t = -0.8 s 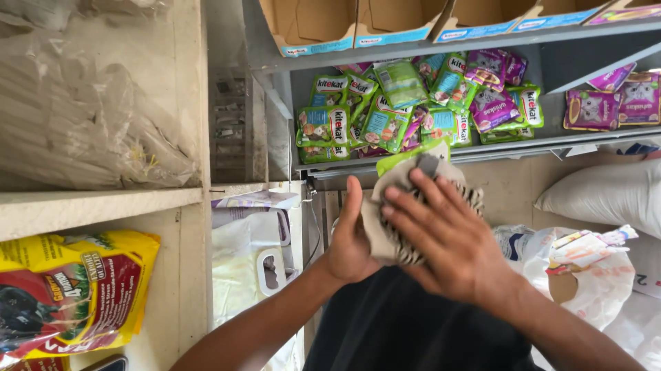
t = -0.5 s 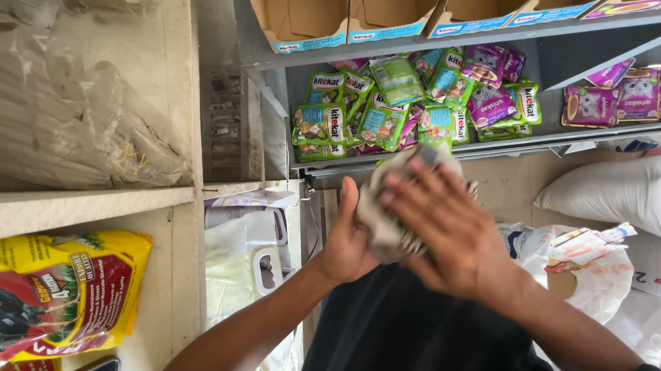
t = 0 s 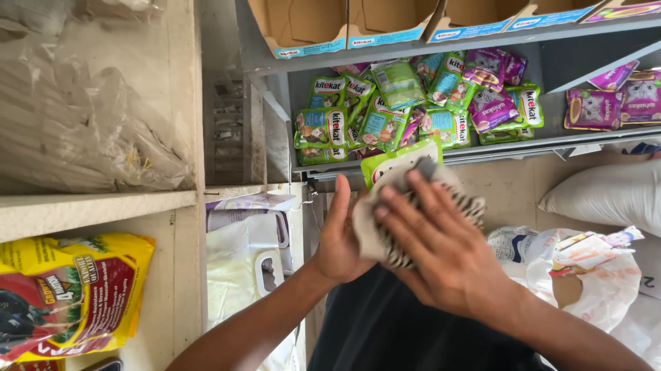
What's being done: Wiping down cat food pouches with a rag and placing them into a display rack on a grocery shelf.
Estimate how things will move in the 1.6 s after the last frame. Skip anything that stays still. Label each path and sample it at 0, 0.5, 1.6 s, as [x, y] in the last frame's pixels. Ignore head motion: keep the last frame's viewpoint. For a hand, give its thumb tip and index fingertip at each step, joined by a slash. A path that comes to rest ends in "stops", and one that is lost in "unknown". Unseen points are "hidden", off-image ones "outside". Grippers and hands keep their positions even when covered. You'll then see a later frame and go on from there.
green Kitekat cat food pouch: [403, 175] [393, 185] [398, 181]
right hand: [390, 252]/[388, 199] [399, 242]/[408, 185] [399, 239]/[401, 182]

